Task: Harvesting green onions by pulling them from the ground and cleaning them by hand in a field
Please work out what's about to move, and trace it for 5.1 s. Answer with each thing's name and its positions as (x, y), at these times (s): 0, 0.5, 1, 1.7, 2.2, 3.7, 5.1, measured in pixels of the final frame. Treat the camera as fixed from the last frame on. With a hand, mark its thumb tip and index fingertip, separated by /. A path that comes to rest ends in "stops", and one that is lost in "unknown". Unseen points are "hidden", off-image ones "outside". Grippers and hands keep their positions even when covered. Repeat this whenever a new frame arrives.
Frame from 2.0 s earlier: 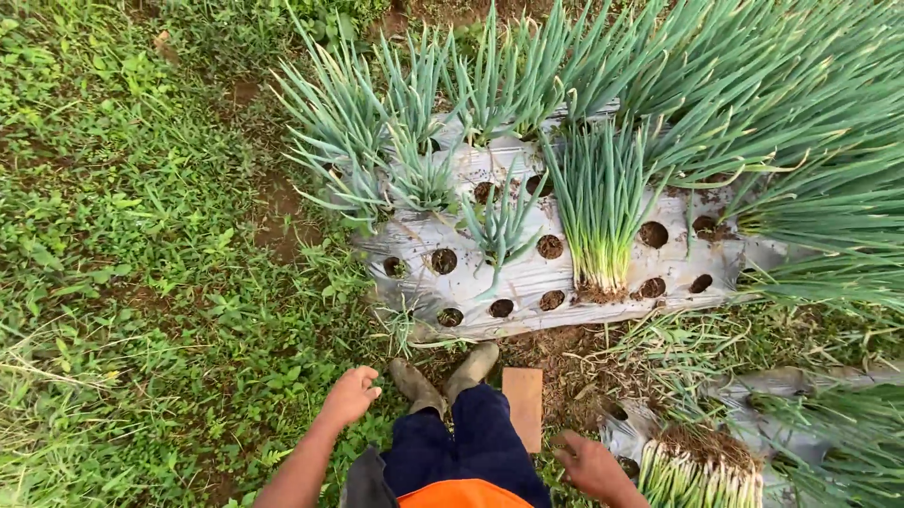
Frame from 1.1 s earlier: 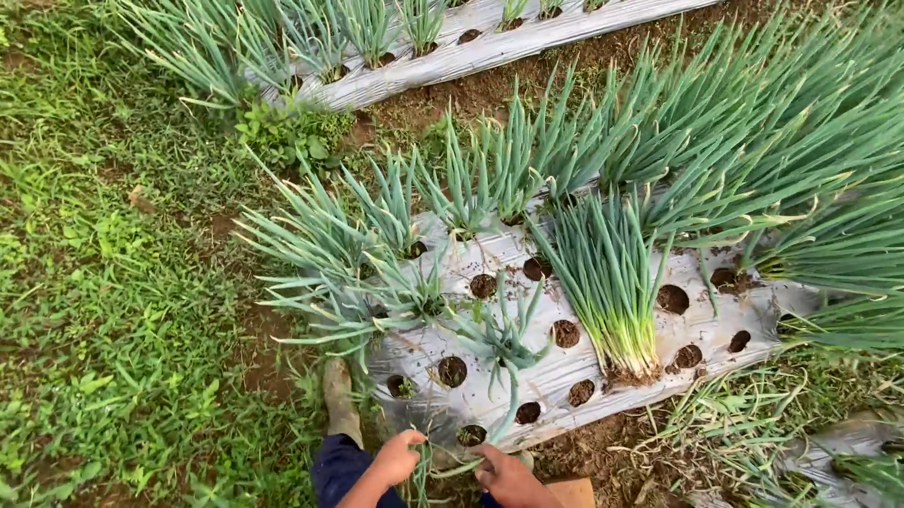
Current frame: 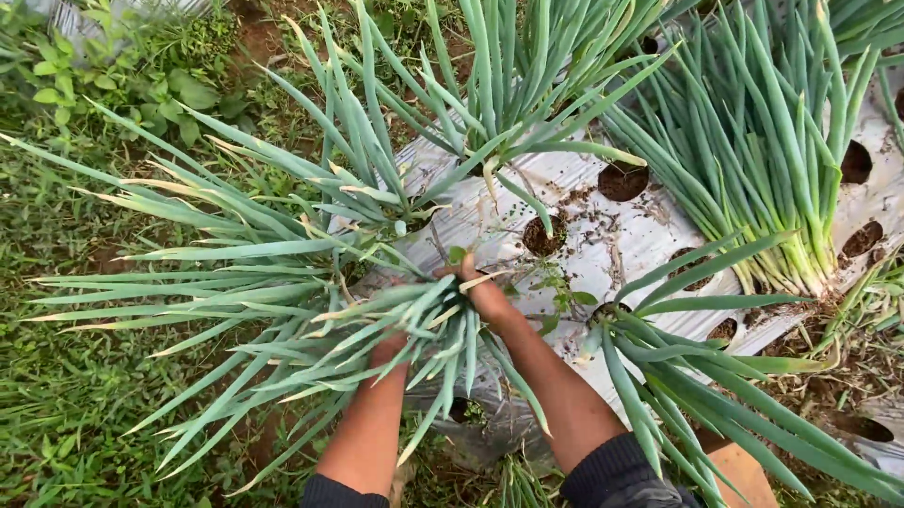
bunch of green onions: (431, 317) (478, 388) (465, 390) (482, 412) (497, 428) outside outside
small broadleaf weed: (456, 255) (456, 255) (456, 255) (473, 287) (474, 302) outside hidden
left hand: (430, 327)/(426, 320) (482, 333)/(475, 342) (449, 333)/(476, 315) (493, 375)/(472, 365) (508, 382)/(488, 370) outside outside
right hand: (463, 260)/(439, 276) (478, 310)/(477, 317) (457, 307)/(444, 326) (445, 327)/(454, 335) (463, 331)/(461, 339) outside outside

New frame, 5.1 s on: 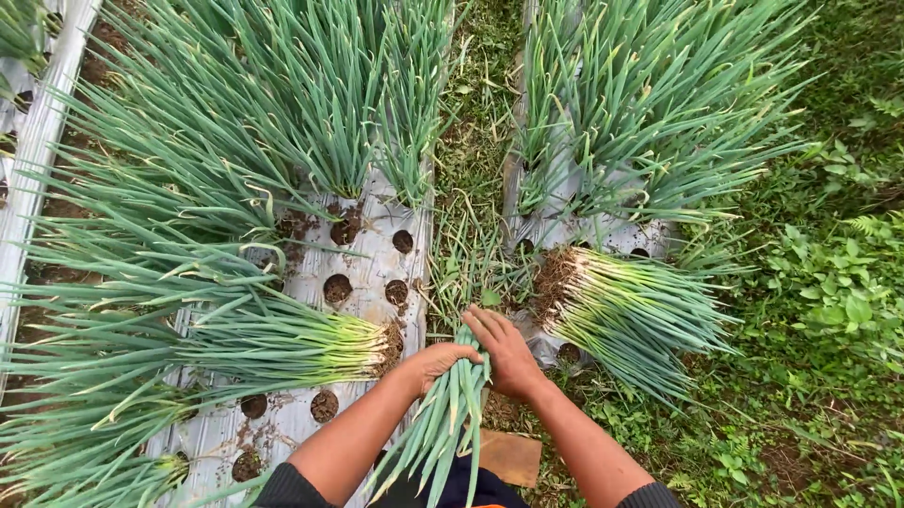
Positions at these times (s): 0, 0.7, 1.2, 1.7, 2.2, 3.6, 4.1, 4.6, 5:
bunch of green onions: (452, 398) (505, 243) (471, 212) (493, 194) (453, 176) (432, 233) (416, 256) (432, 241) (450, 239)
withered yellow onion leaf: hidden (456, 312) (436, 291) (460, 288) (452, 262) (405, 269) (396, 299) (422, 274) (452, 274)
small broadleaf weed: (489, 299) hidden hidden hidden hidden (496, 274) (511, 276) hidden hidden
left hand: (475, 355)/(476, 360) (446, 274)/(441, 235) (466, 256)/(425, 204) (531, 250)/(467, 203) (507, 227)/(473, 205) (446, 250)/(443, 232) (429, 271)/(435, 253) (455, 257)/(436, 248) (484, 260)/(447, 249)
right hand: (492, 363)/(468, 310) (469, 267)/(479, 259) (454, 240)/(458, 225) (476, 245)/(490, 224) (520, 229)/(545, 185) (495, 289)/(496, 268) (506, 288)/(509, 287) (470, 302)/(475, 281) (477, 290)/(481, 284)

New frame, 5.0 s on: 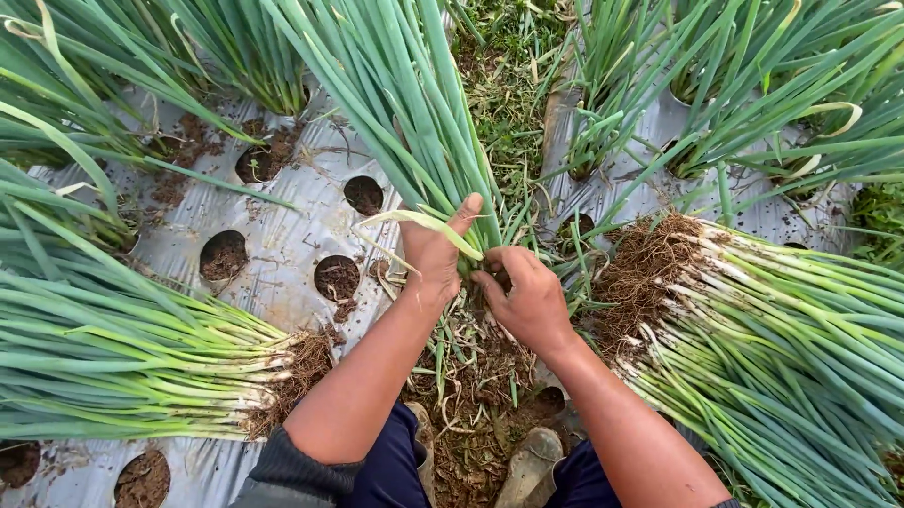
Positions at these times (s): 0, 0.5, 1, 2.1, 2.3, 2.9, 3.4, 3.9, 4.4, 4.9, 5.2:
bunch of green onions: (421, 141) (403, 143) (382, 146) (447, 159) (469, 163) (425, 164) (403, 160) (440, 163) (407, 161) (421, 161) (416, 163)
withered yellow onion leaf: (417, 219) (409, 243) (395, 209) (555, 166) (551, 169) (607, 160) (474, 410) stops
left hand: (497, 190)/(420, 179) (471, 194)/(405, 188) (433, 182)/(371, 181) (490, 209)/(440, 182) (504, 235)/(437, 184) (473, 209)/(406, 177) (463, 197)/(383, 173) (491, 211)/(446, 190) (457, 193)/(416, 183) (478, 194)/(428, 182) (472, 192)/(426, 183)
right hand: (478, 273)/(486, 260) (488, 259)/(488, 253) (489, 287)/(498, 269) (498, 256)/(497, 262) (503, 254)/(504, 258) (533, 235)/(527, 239) (466, 288)/(486, 259) (499, 271)/(494, 261) (511, 269)/(508, 266) (466, 287)/(491, 273) (475, 277)/(488, 276)

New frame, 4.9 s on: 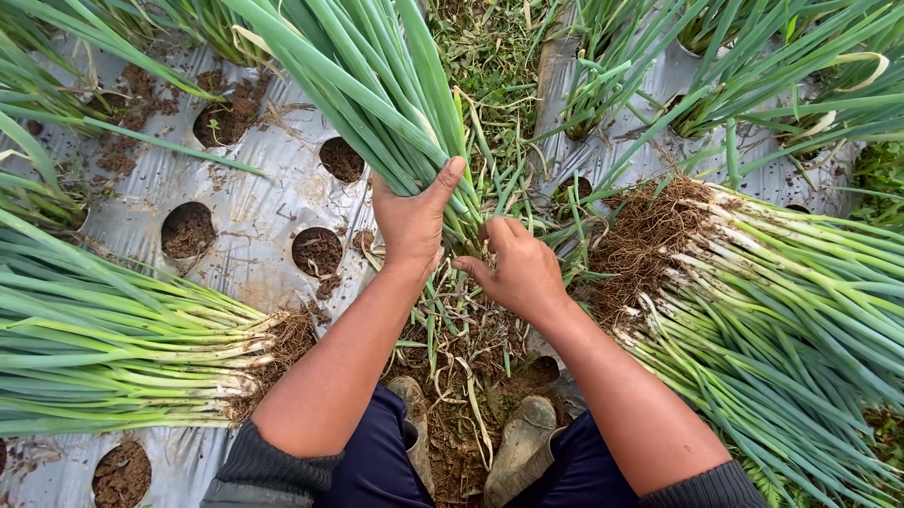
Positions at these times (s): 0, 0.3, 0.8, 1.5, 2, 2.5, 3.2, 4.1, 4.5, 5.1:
bunch of green onions: (403, 120) (397, 123) (376, 118) (375, 121) (411, 137) (427, 148) (467, 162) (511, 159) (522, 159) (589, 152)
left hand: (470, 159)/(412, 146) (464, 156)/(410, 147) (445, 140)/(393, 134) (448, 145)/(395, 144) (448, 161)/(402, 154) (404, 147)/(375, 131) (423, 152)/(417, 117) (488, 233)/(483, 231) (465, 205)/(461, 221) (480, 245)/(487, 213)
right hand: (457, 262)/(485, 246) (466, 251)/(481, 249) (481, 234)/(486, 241) (445, 265)/(474, 257) (452, 326)/(462, 325) (497, 246)/(532, 205) (464, 278)/(481, 209) (509, 235)/(507, 197) (492, 237)/(511, 197) (561, 223)/(542, 172)

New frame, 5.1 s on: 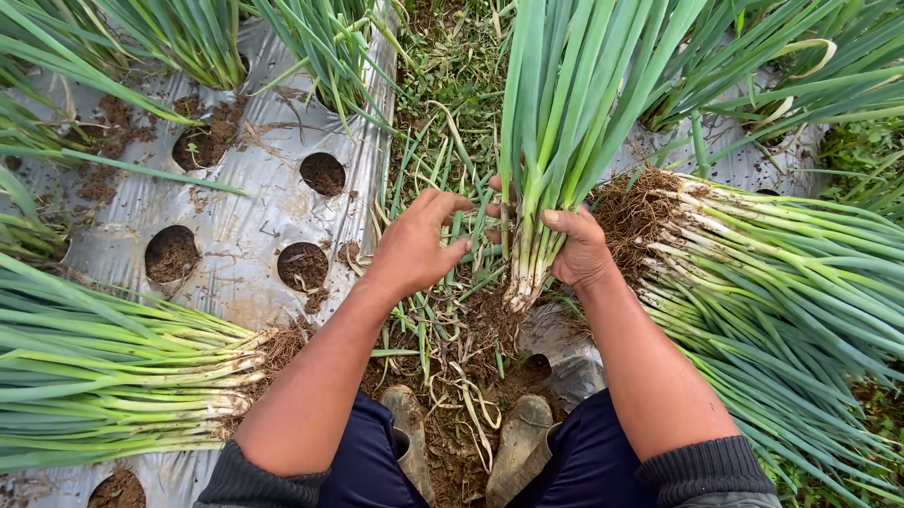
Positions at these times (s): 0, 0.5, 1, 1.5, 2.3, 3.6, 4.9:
bunch of green onions: (558, 148) (516, 155) (550, 147) (560, 139) (386, 129) (452, 143) (491, 162)
left hand: (462, 246)/(467, 215) (490, 237)/(486, 243) (426, 246)/(411, 254) (468, 254)/(453, 207) (438, 173)/(422, 157) (455, 200)/(442, 165) (462, 218)/(445, 173)
right hand: (537, 218)/(516, 171) (506, 241)/(500, 198) (529, 218)/(523, 171) (522, 196)/(545, 165) (442, 273)/(433, 228) (469, 270)/(492, 199) (500, 236)/(506, 192)

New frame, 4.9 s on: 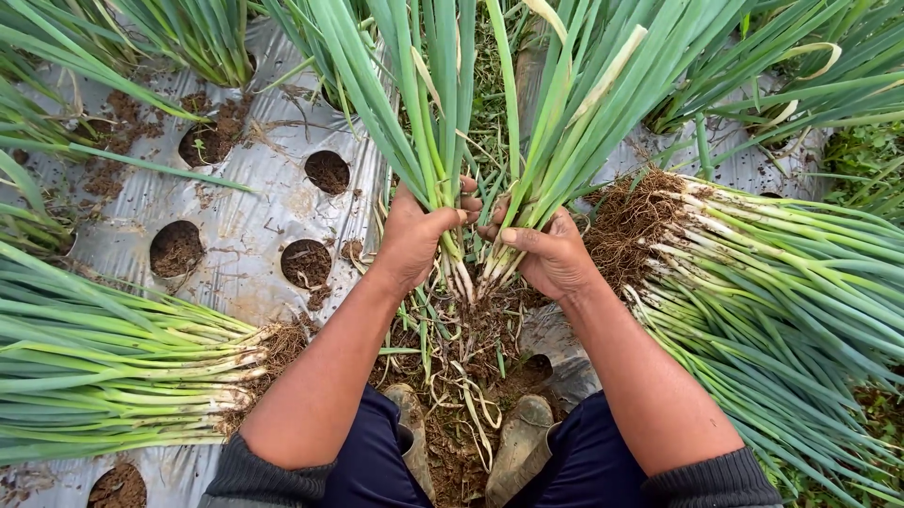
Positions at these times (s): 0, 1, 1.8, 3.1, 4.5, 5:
bunch of green onions: (494, 162) (496, 166) (511, 165) (505, 164) (458, 231) (455, 209)
left hand: (464, 218)/(449, 173) (469, 199)/(452, 170) (479, 214)/(466, 154) (487, 218)/(460, 161) (349, 160)/(333, 156) (388, 161)/(360, 142)
right hand: (502, 237)/(509, 193) (490, 225)/(505, 203) (495, 215)/(508, 198) (498, 211)/(505, 187) (581, 193)/(592, 172) (540, 191)/(560, 176)

